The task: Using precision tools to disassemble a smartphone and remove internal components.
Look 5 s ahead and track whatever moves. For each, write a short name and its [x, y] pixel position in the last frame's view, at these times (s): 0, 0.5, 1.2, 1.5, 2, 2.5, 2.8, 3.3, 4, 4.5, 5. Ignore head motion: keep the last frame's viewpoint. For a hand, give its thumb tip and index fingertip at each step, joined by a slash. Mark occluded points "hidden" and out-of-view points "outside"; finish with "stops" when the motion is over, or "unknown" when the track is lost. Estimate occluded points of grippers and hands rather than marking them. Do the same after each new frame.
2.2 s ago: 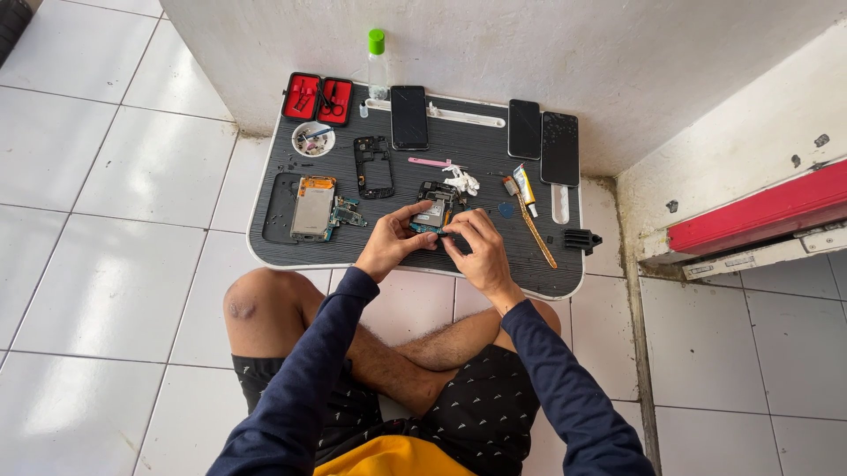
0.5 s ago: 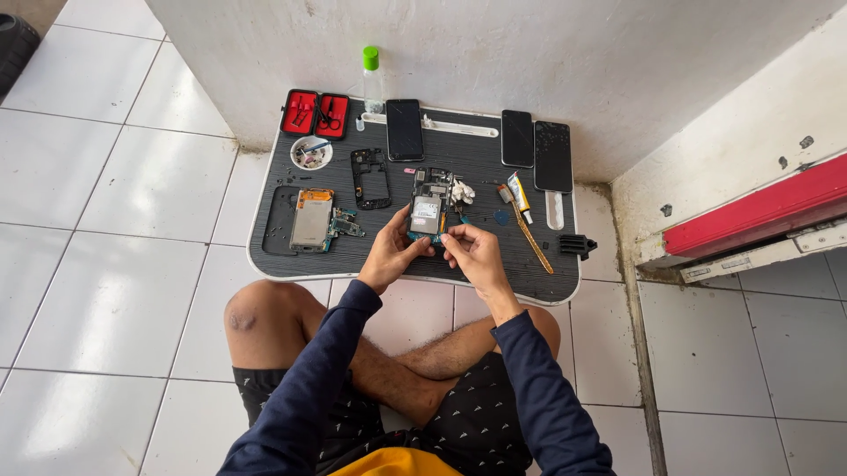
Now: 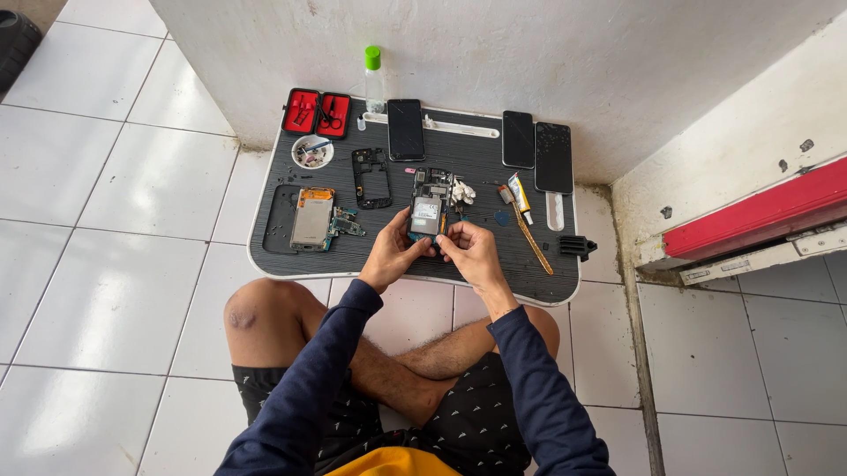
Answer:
opened smartphone chassis: [429, 208] [429, 207] [430, 206] [414, 196] [416, 193] [429, 200] [425, 202] [379, 208] [429, 214] [370, 202] [280, 188]
left hand: [431, 241]/[421, 205] [430, 241]/[421, 206] [425, 233]/[425, 210] [409, 223]/[409, 204] [414, 218]/[414, 195] [424, 225]/[425, 200] [420, 220]/[422, 200] [354, 199]/[407, 203] [404, 200]/[451, 218] [339, 190]/[392, 195] [244, 184]/[311, 175]
right hand: [438, 238]/[441, 237] [441, 236]/[440, 235] [446, 235]/[446, 233] [480, 242]/[486, 241] [484, 241]/[488, 237] [454, 225]/[455, 219] [445, 222]/[445, 220] [483, 222]/[477, 215] [509, 230]/[503, 225] [499, 230]/[499, 219] [341, 237]/[344, 215]

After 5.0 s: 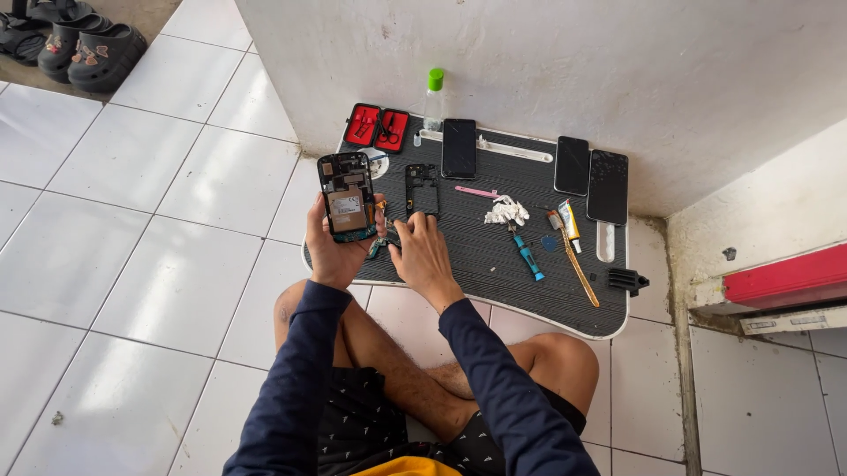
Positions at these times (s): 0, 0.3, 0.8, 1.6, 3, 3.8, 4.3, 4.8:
opened smartphone chassis: [347, 197] [363, 196] [392, 204] [440, 220] [468, 228] stops
blue-green phone motherboard: [386, 238] [418, 249] [451, 249] [501, 245] [508, 218] [500, 209] [490, 210] [488, 210]
left hand: [316, 191]/[375, 187] [334, 194]/[384, 188] [364, 197]/[413, 194] [416, 211]/[463, 221] [447, 217]/[489, 228] stops
right hand: [392, 247]/[397, 226] [422, 260]/[424, 241] [446, 260]/[447, 226] [503, 251]/[504, 239] [515, 219]/[514, 216] [502, 200]/[507, 187] [489, 199]/[493, 185] [490, 197]/[493, 187]

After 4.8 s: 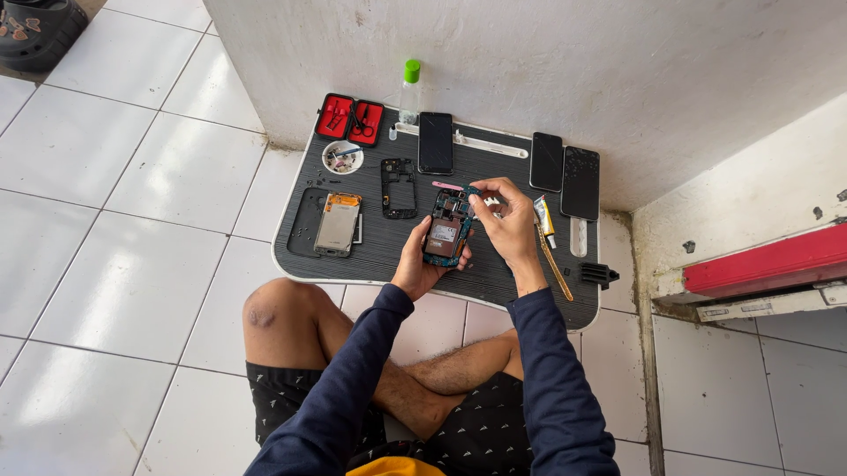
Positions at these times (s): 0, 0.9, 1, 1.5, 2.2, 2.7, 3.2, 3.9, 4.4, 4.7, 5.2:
left hand: [426, 216]/[467, 228] [427, 216]/[466, 229] [427, 215]/[465, 228] [427, 215]/[464, 231] [447, 216]/[456, 225] [447, 212]/[455, 229] [445, 210]/[452, 229] [445, 215]/[449, 235] [455, 215]/[459, 230] [457, 215]/[460, 230] [456, 216]/[459, 220]
right hand: [469, 196]/[471, 186] [468, 197]/[467, 192] [467, 197]/[465, 192] [469, 200]/[469, 192] [471, 204]/[472, 197] [467, 208]/[469, 198] [462, 210]/[462, 208] [462, 211]/[464, 219] [463, 216]/[463, 223] stops

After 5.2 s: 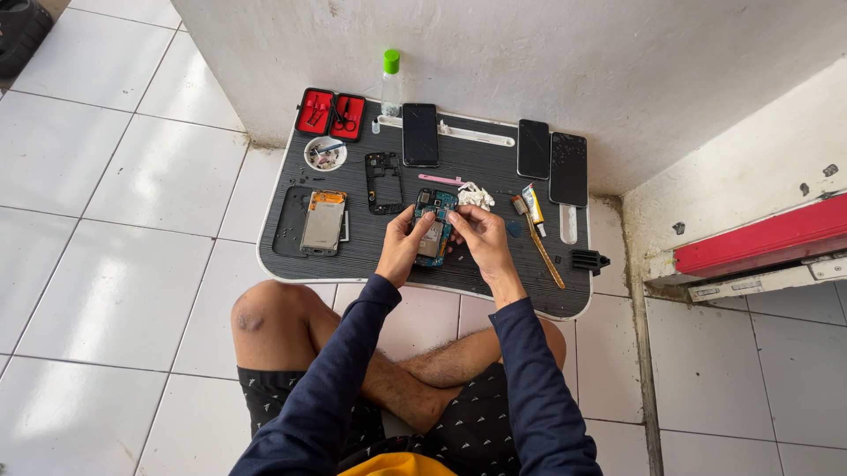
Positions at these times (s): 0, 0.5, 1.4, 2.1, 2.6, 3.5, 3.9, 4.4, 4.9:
left hand: [440, 208]/[444, 212] [429, 211]/[432, 204] [435, 229]/[441, 219] [441, 224]/[447, 216] [444, 226]/[449, 218] [435, 228]/[440, 222] stops
right hand: [449, 214]/[447, 217] [456, 232]/[453, 224] [445, 206]/[448, 209] [457, 208]/[454, 210] [451, 210]/[458, 200] [451, 213]/[457, 215] [435, 225]/[442, 219] stops

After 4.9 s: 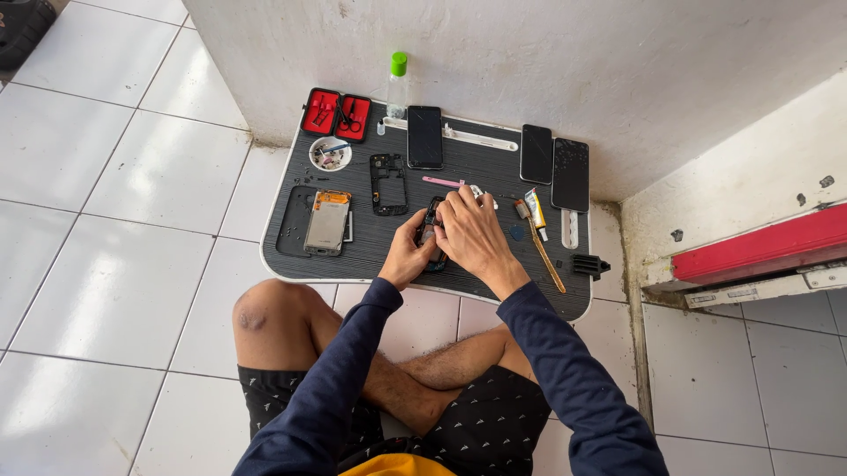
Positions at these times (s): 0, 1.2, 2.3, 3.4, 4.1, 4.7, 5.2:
blue-green phone motherboard: [437, 218] [449, 217] [457, 208] [479, 223] [449, 222] [441, 219] [441, 218]
left hand: [438, 235]/[445, 217] [440, 232]/[444, 215] [440, 223]/[445, 206] [424, 222]/[425, 206] stops
right hand: [437, 229]/[444, 222] [439, 211]/[445, 211] [446, 204]/[447, 190] [478, 226]/[485, 205] [457, 216]/[459, 204] [448, 214]/[445, 198] [449, 209]/[447, 195]

